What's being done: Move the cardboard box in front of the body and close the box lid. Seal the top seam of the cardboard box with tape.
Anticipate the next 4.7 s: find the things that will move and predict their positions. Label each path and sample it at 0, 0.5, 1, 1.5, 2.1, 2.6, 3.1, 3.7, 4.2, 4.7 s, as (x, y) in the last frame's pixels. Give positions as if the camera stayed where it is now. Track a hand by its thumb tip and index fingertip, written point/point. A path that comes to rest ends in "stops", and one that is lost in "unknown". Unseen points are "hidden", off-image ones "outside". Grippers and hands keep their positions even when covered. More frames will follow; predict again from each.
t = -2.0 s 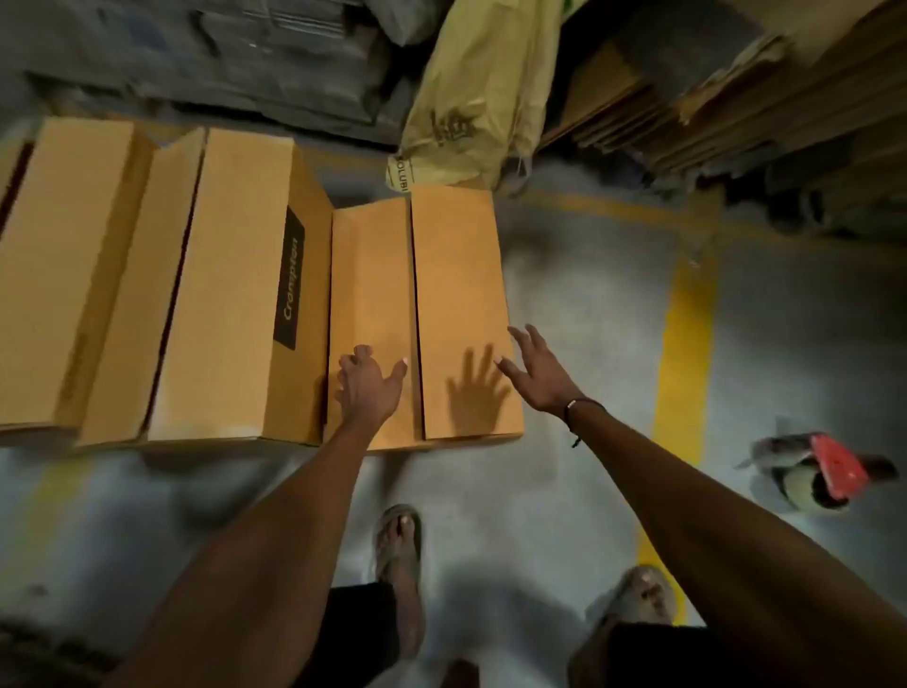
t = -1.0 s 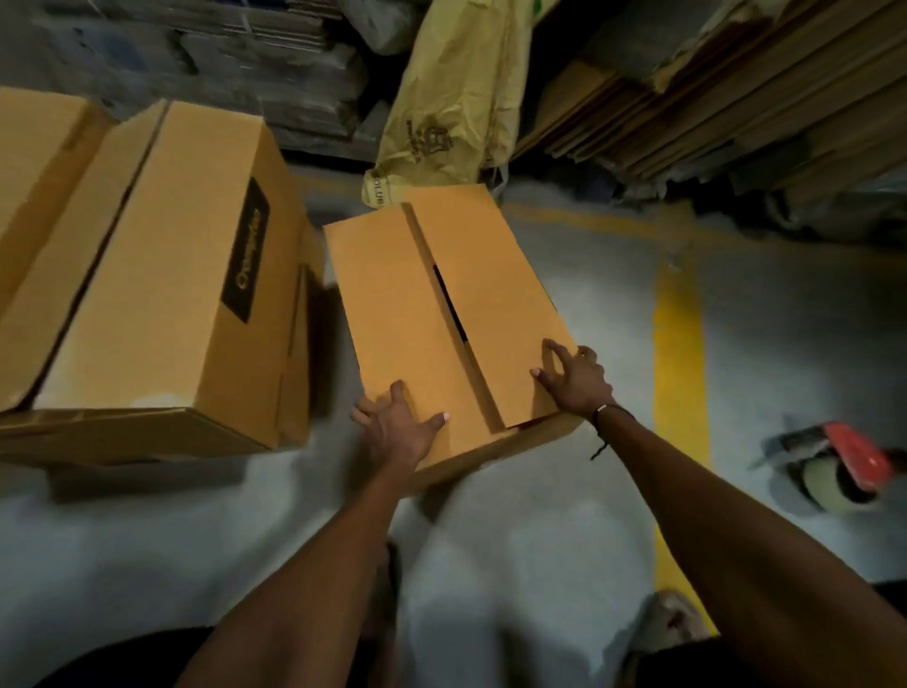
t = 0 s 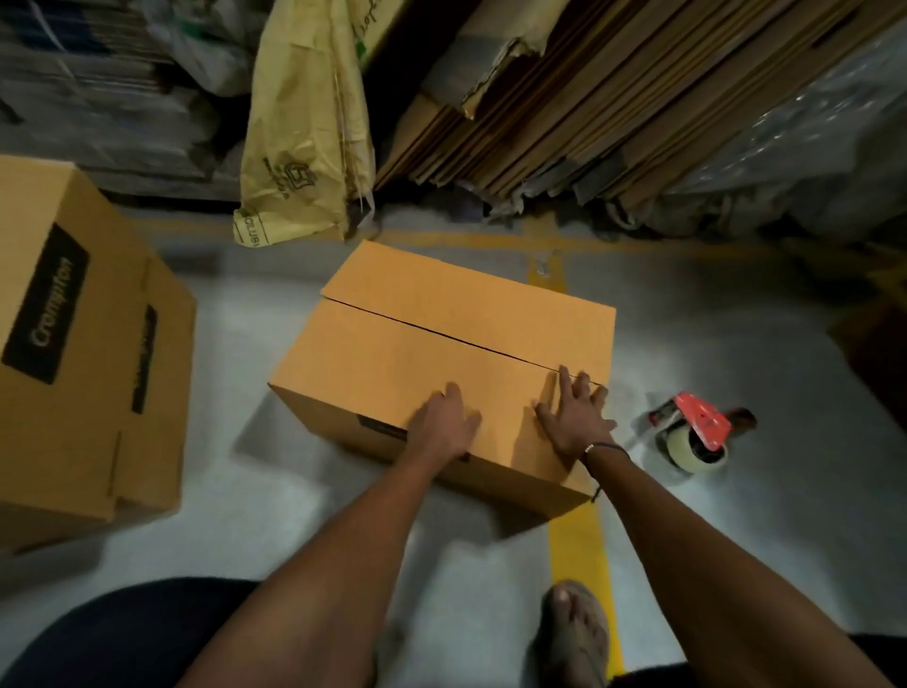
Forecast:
brown cardboard box: (451, 366) (458, 365) (497, 376) (485, 385) (503, 389) stops
red tape dispenser with clear tape roll: (697, 431) (697, 431) (697, 431) (697, 431) (696, 429) (692, 422) (731, 394) (728, 354) (441, 380) (390, 378)
left hand: (477, 412)/(455, 400) (415, 330)/(385, 303) (459, 387)/(418, 352) (645, 381)/(623, 344) (711, 405)/(698, 376) (706, 406)/(694, 383) (756, 428)/(709, 344) (783, 385)/(664, 279) (436, 384)/(408, 392) (351, 352)/(363, 397)
right hand: (535, 402)/(564, 367) (530, 388)/(562, 371) (592, 381)/(609, 352) (716, 374)/(729, 354) (690, 407)/(708, 413) (695, 394)/(710, 415) (728, 364)/(742, 370) (767, 308)/(774, 325) (498, 404)/(480, 355) (427, 380)/(420, 362)

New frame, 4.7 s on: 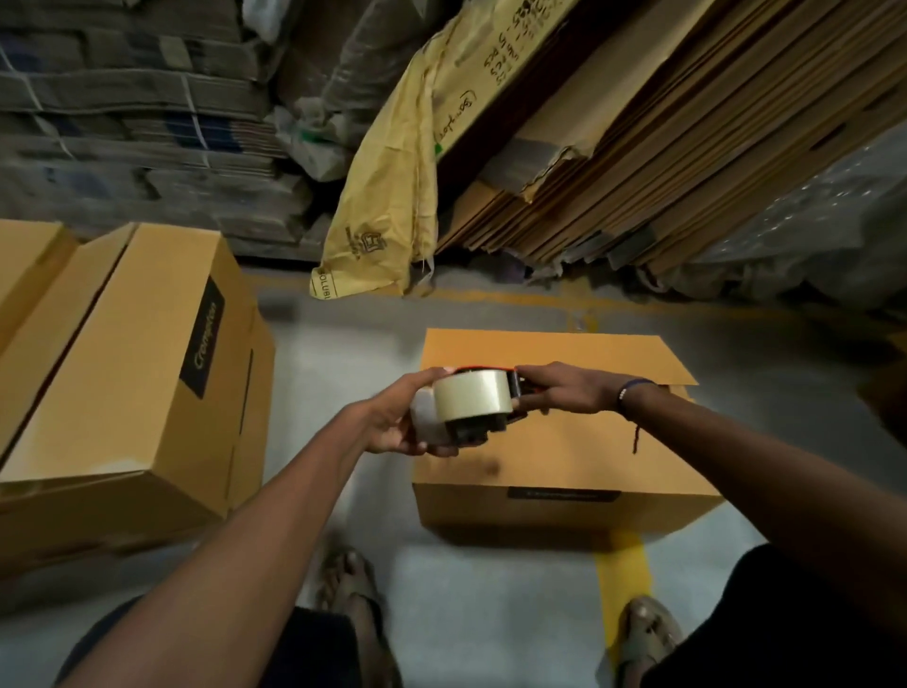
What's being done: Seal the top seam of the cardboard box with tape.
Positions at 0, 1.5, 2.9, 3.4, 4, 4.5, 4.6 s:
brown cardboard box: (560, 433) (560, 433) (560, 433) (560, 433) (560, 433) (560, 433) (551, 416)
red tape dispenser with clear tape roll: (478, 401) (478, 340) (472, 373) (461, 375) (460, 375) (459, 373) (455, 366)
left hand: (457, 376)/(454, 417) (430, 372)/(422, 366) (392, 388)/(399, 379) (390, 394)/(390, 387) (411, 396)/(415, 386) (422, 404)/(428, 403) (417, 395)/(424, 397)
right hand: (512, 402)/(502, 390) (512, 315)/(519, 376) (501, 392)/(501, 385) (493, 389)/(494, 381) (494, 392)/(495, 383) (487, 391)/(491, 389) (483, 389)/(487, 387)

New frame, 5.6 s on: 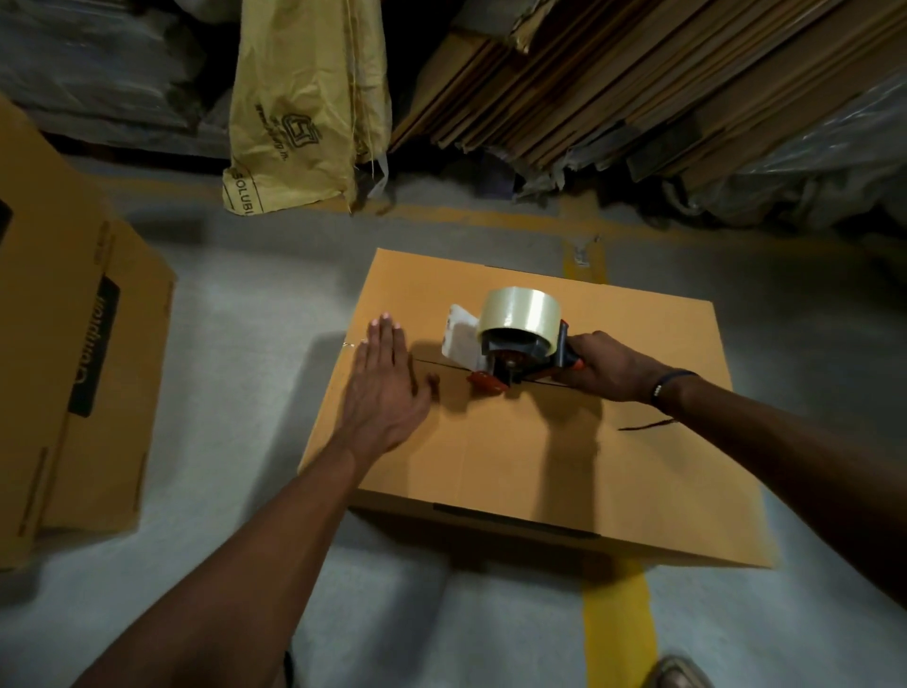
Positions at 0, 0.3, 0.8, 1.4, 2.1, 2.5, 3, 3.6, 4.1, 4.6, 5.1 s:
brown cardboard box: (536, 400) (536, 402) (528, 399) (527, 396) (466, 368) stops
red tape dispenser with clear tape roll: (513, 345) (509, 344) (655, 373) (659, 375) (581, 358) (597, 366) (723, 406) (737, 429) (727, 421) stops
left hand: (427, 376)/(394, 326) (496, 410)/(490, 379) (496, 410)/(474, 352) (591, 536)/(578, 440) (548, 414)/(522, 342) (571, 433)/(548, 353) (600, 431)/(561, 352) (675, 467)/(660, 381) (774, 375)/(657, 390) (771, 366)/(665, 377) (785, 366)/(654, 375)
right hand: (554, 375)/(554, 371) (554, 375)/(560, 371) (691, 413)/(691, 412) (689, 418)/(695, 406) (616, 398)/(624, 392) (633, 408)/(637, 404) (737, 450)/(751, 454) (764, 460)/(776, 455) (756, 450)/(757, 434) (744, 446)/(751, 431) (752, 444)/(762, 432)

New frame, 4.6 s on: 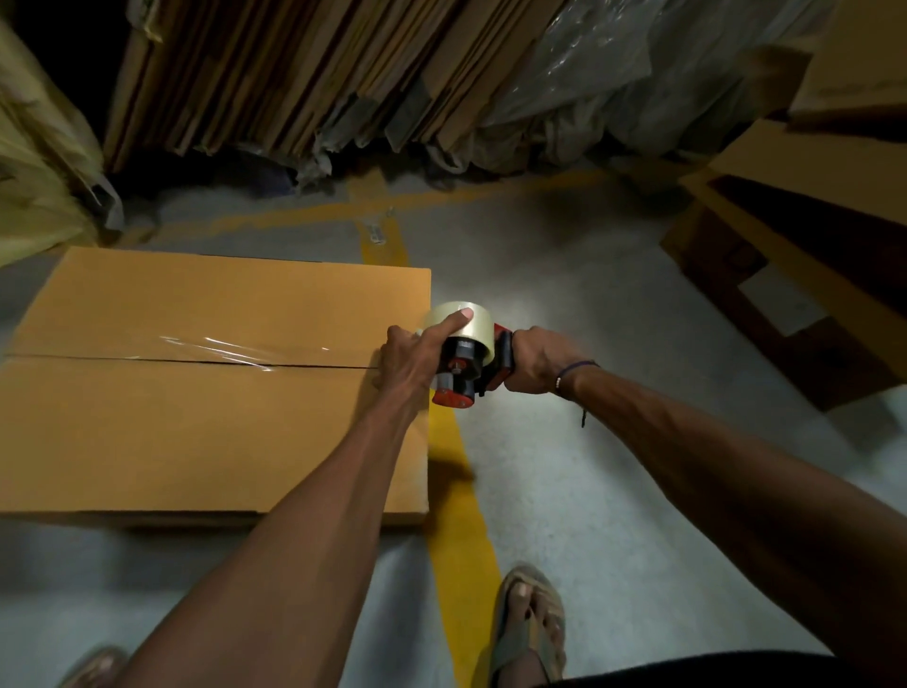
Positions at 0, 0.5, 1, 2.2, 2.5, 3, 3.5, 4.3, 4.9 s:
red tape dispenser with clear tape roll: (463, 357) (464, 355) (461, 356) (502, 368) (493, 383) (484, 407) (499, 405) stops
left hand: (469, 303)/(420, 335) (473, 300)/(414, 336) (470, 315)/(434, 344) (430, 410)/(416, 366) (429, 408)/(408, 365) (427, 406)/(406, 364) (367, 395)/(350, 373) (356, 369)/(321, 371) (379, 401)/(377, 359)
right hand: (503, 374)/(509, 359) (509, 370)/(516, 356) (500, 372)/(512, 361) (516, 428)/(519, 410) (500, 441)/(510, 428) (483, 445)/(506, 448) (444, 361)/(432, 384) (455, 369)/(459, 378) (428, 373)/(433, 388)

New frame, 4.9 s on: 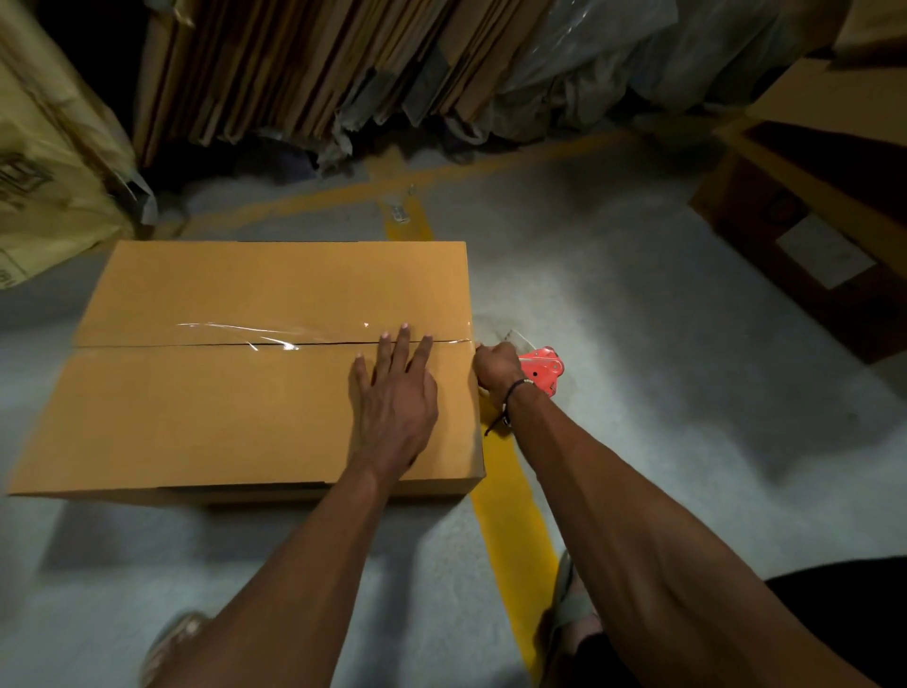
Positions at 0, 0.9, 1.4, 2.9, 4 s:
left hand: (429, 372)/(423, 332) (360, 373)/(331, 323) (309, 402)/(291, 361) (314, 376)/(310, 328) (282, 447)/(229, 417)
right hand: (468, 345)/(473, 360) (367, 360)/(373, 329) (350, 374)/(367, 327) (302, 368)/(310, 324) (429, 397)/(462, 346)

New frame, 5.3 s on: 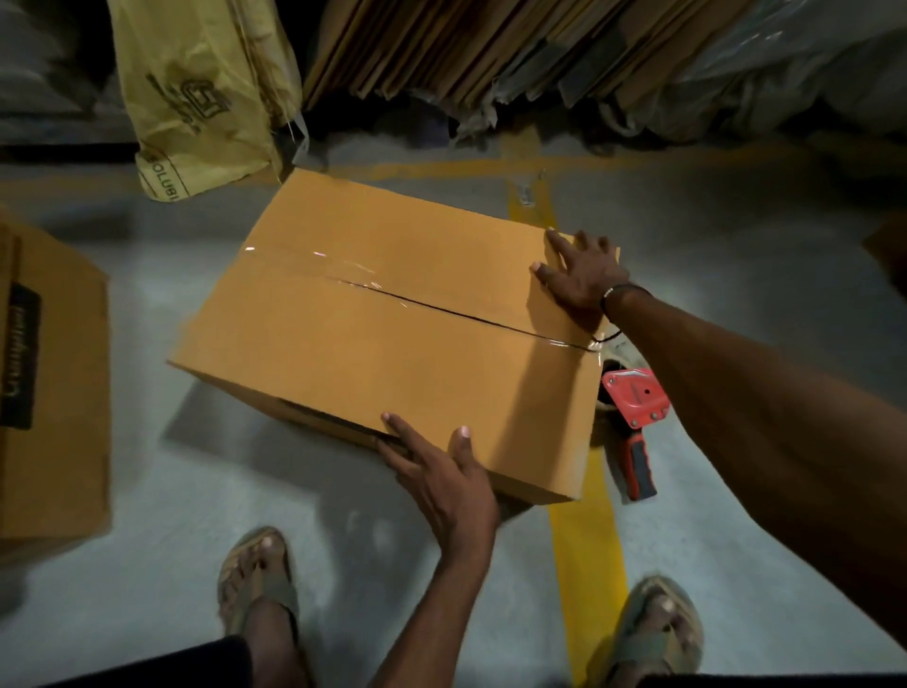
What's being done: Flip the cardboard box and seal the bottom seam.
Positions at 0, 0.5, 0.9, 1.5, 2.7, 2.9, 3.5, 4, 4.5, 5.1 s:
brown cardboard box: (404, 326) (444, 298) (491, 295) (495, 304) stops
red tape dispenser with clear tape roll: (632, 400) (632, 400) (632, 400) (654, 408) (694, 262) (578, 342) (511, 330) (464, 383) (535, 374) (523, 388)
left hand: (463, 427)/(390, 414) (377, 384)/(349, 355) (422, 409)/(385, 363) (576, 411)/(571, 369) (489, 355)/(480, 354) (430, 375)/(456, 423) (378, 458)/(414, 467) (361, 463)/(368, 443) (314, 405)/(315, 423) (324, 409)/(335, 424)
right hand: (534, 267)/(552, 231) (545, 354)/(596, 314) (574, 393)/(632, 361) (661, 412)/(685, 438) outside/(741, 370) (798, 315)/(626, 457) (635, 337)/(553, 480) (558, 367)/(534, 498) (575, 408)/(597, 362) (573, 403)/(593, 354)

